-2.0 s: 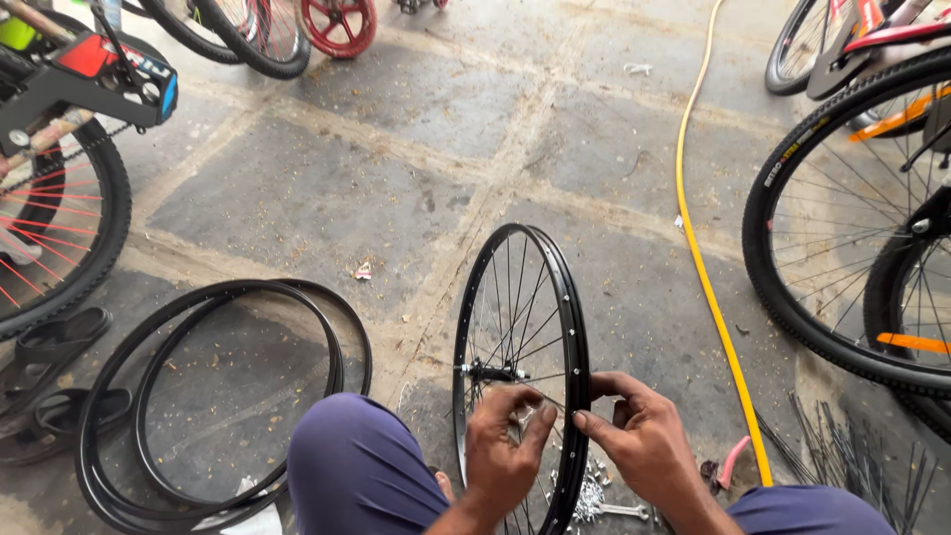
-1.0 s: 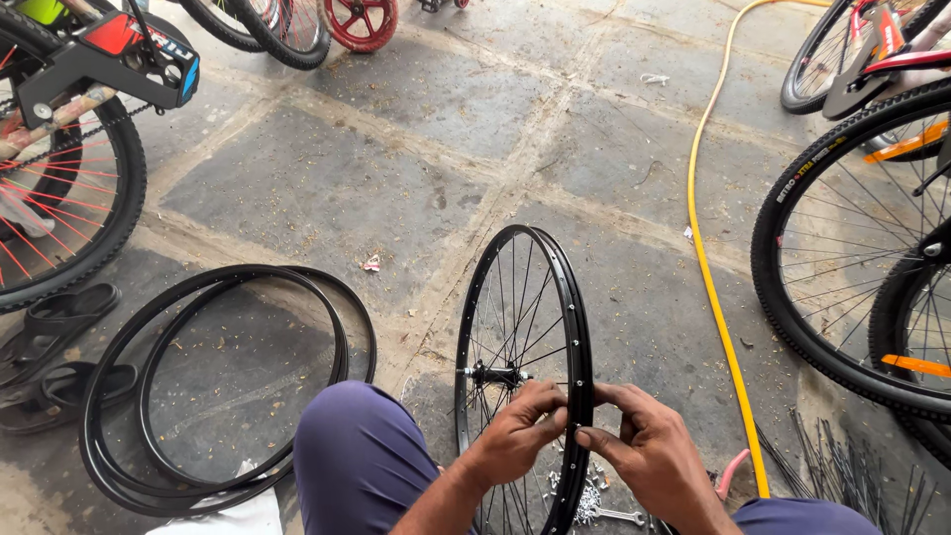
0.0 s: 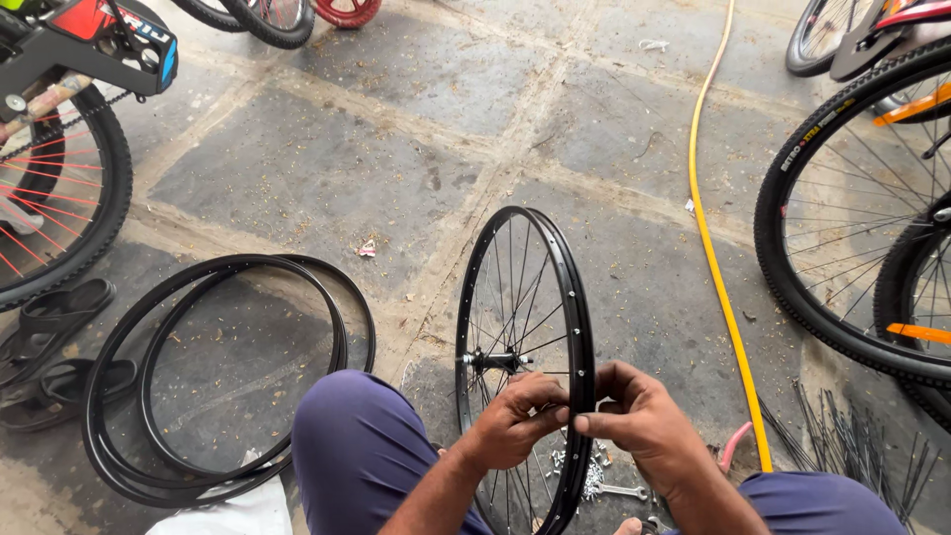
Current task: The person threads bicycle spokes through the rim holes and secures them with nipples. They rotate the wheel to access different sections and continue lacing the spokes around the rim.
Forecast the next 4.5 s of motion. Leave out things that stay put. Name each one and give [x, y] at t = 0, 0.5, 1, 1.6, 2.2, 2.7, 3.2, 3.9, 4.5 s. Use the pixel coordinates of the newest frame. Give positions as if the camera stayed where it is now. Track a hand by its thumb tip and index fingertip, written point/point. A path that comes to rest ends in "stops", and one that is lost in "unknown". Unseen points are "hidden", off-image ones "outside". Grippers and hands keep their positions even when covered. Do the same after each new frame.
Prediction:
black spoked bicycle wheel without tire: [520, 369] [518, 362] [515, 363] [515, 365] [514, 365] [516, 362] [520, 361] [514, 339] [521, 331]
left hand: [572, 416]/[575, 411] [564, 407]/[574, 391] [555, 406]/[570, 392] [565, 402]/[579, 399] [564, 406]/[577, 404] [568, 398]/[580, 399] [582, 385]/[592, 389] [476, 314]/[482, 311] [495, 356]/[491, 355]
right hand: [580, 423]/[583, 392] [578, 422]/[580, 403] [574, 423]/[576, 403] [574, 427]/[578, 398] [575, 432]/[586, 393] [581, 430]/[591, 387] [595, 415]/[603, 371] [585, 355]/[592, 320] [587, 337]/[592, 306]

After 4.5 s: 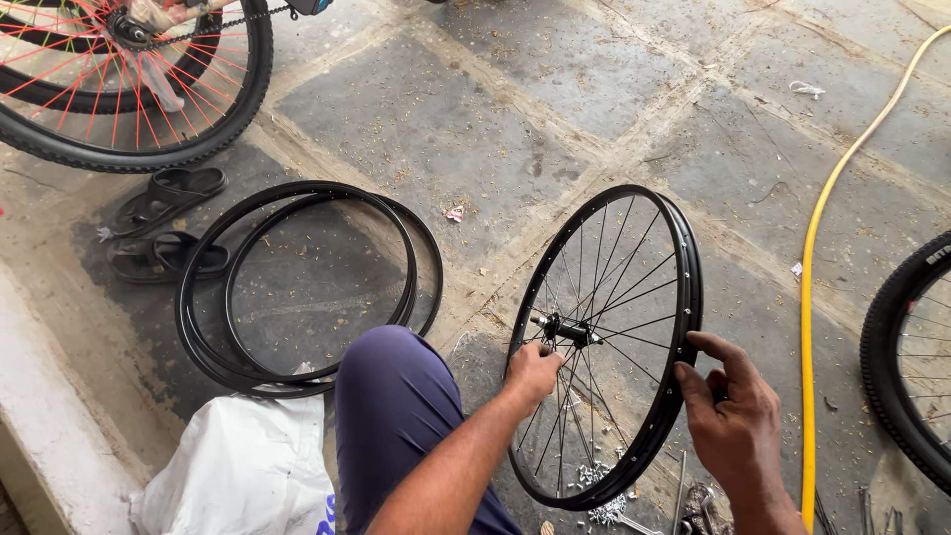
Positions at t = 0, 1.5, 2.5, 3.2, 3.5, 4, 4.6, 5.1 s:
black spoked bicycle wheel without tire: [600, 342] [610, 342] [597, 340] [595, 362] [597, 363] [603, 366] [605, 368] [601, 361]
left hand: [560, 357]/[553, 354] [591, 368]/[582, 404] [624, 394]/[617, 384] [631, 401]/[620, 392] [629, 403]/[619, 392] [632, 408]/[622, 396] [629, 412]/[622, 401] [627, 407]/[618, 395]
right hand: [681, 370]/[695, 341] [702, 363]/[727, 314] [670, 441]/[661, 415] [701, 474]/[693, 456] [680, 457]/[673, 438] [662, 432]/[669, 432] [655, 436]/[656, 422] [671, 432]/[674, 413]

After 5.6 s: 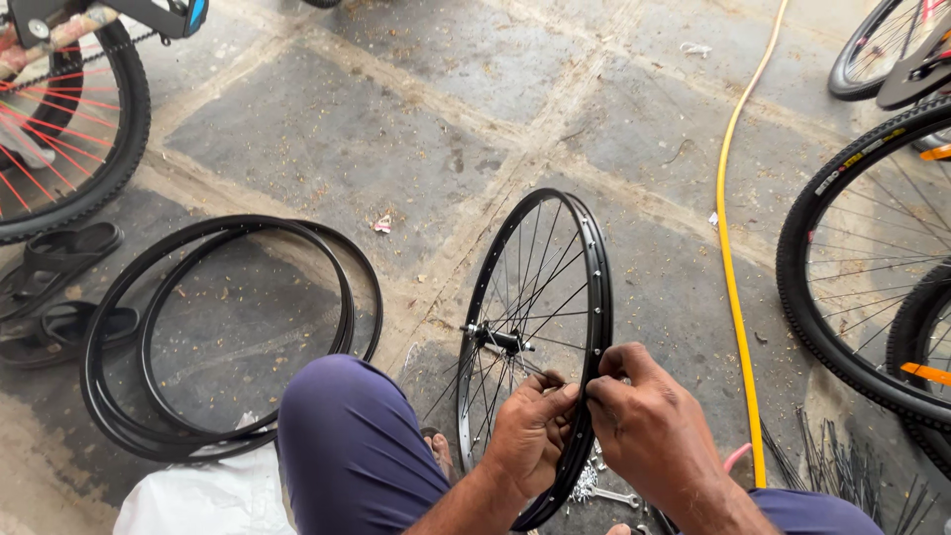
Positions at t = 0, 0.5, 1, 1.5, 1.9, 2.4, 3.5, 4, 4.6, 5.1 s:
black spoked bicycle wheel without tire: [530, 352] [526, 350] [516, 346] [510, 343] [509, 343] [507, 324] [506, 320] [505, 324] [514, 333] [535, 350]
left hand: [567, 385]/[559, 376] [563, 383]/[558, 376] [549, 384]/[561, 367] [538, 375]/[562, 364] [525, 378]/[545, 363] [502, 387]/[523, 372] [498, 379]/[515, 362] [509, 351]/[522, 337] [541, 358]/[554, 360] [553, 391]/[543, 386]
right hand: [591, 404]/[591, 395] [590, 403]/[588, 385] [565, 385]/[561, 364] [550, 400]/[550, 382] [535, 409]/[537, 369] [574, 430]/[559, 402] [576, 482]/[569, 476] unknown

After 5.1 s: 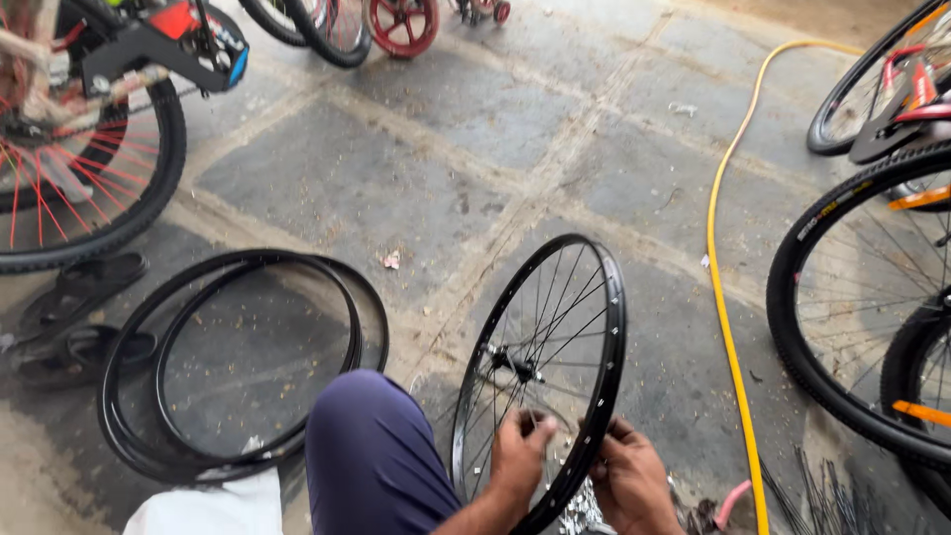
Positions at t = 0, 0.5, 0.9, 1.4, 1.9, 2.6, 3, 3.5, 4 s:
black spoked bicycle wheel without tire: [535, 382] [551, 384] [554, 381] [554, 380] [545, 370] [550, 366] [550, 358] [543, 373] [546, 384]
left hand: [552, 421]/[542, 418] [584, 441]/[582, 437] [586, 438]/[583, 435] [584, 442]/[578, 437] [575, 435]/[574, 423] [585, 429]/[584, 412] [590, 405]/[588, 395] [589, 417]/[584, 400] [601, 452]/[604, 439]
right hand: [591, 428]/[587, 422] [621, 425]/[611, 416] [632, 492]/[626, 479] [599, 479]/[605, 465] [611, 432]/[612, 441] [607, 366]/[607, 381] [604, 361]/[609, 375] stops

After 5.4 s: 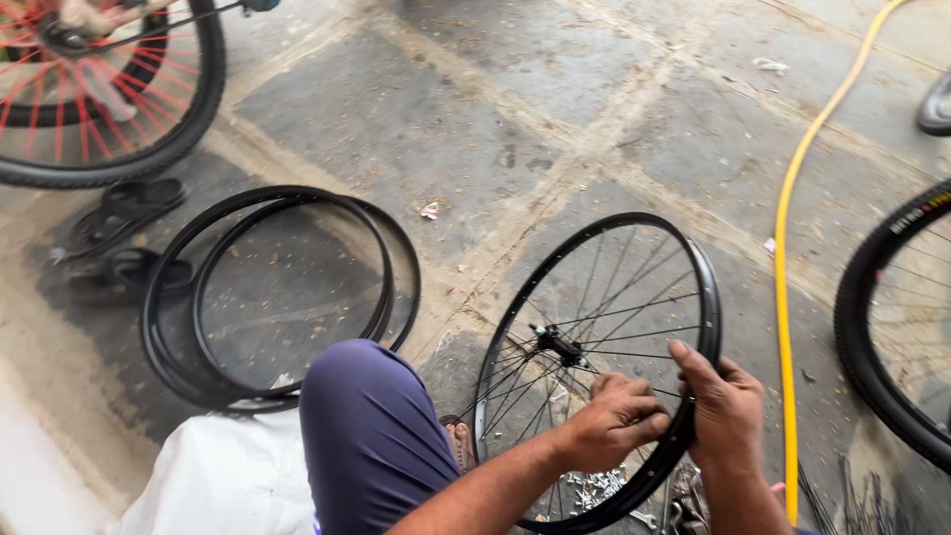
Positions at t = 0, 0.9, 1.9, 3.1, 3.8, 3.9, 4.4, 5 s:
black spoked bicycle wheel without tire: [591, 366] [573, 339] [559, 325] [557, 324] [563, 332] [560, 332] [537, 337] [553, 342]
left hand: [665, 423]/[663, 429] [512, 327]/[513, 323] [494, 300]/[502, 299] [512, 349]/[509, 343] [568, 401]/[572, 404] [570, 407]/[576, 410] [566, 383]/[567, 379] [581, 381]/[579, 376]
right hand: [680, 349]/[687, 361] [633, 286]/[641, 305] [620, 271]/[626, 290] [613, 267]/[621, 290] [623, 281]/[630, 304] [621, 279]/[622, 304] [641, 440]/[625, 431] [640, 463]/[633, 460]

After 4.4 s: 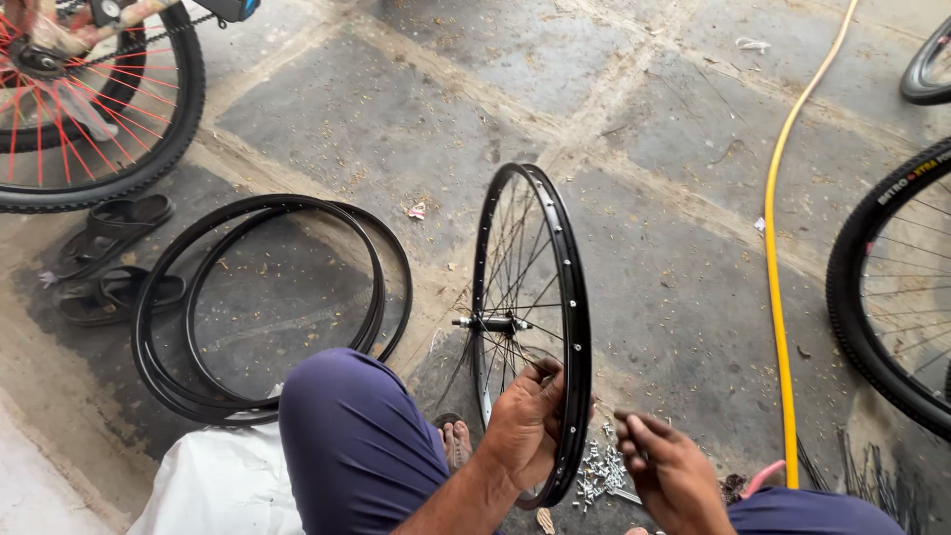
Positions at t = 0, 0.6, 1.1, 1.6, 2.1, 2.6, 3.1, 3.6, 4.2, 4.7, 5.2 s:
black spoked bicycle wheel without tire: [528, 330] [543, 333] [543, 334] [540, 333] [541, 335] [541, 336] [545, 350] stops
left hand: [559, 373]/[560, 370] [573, 370]/[571, 366] [570, 368]/[569, 367] [572, 369]/[564, 366] [577, 374]/[567, 367] [574, 375]/[570, 366] [575, 384]/[574, 377] [579, 398]/[594, 384] [584, 379]/[607, 375] [578, 378]/[602, 368] [576, 377]/[597, 371]
right hand: [639, 424]/[623, 416] [640, 448]/[633, 445] [642, 449]/[632, 440] [644, 451]/[634, 440] [655, 450]/[643, 437] [609, 406]/[607, 391] [606, 405]/[613, 380] [600, 396]/[600, 379] [607, 396]/[604, 380] [600, 393]/[597, 375] [598, 393]/[597, 375]

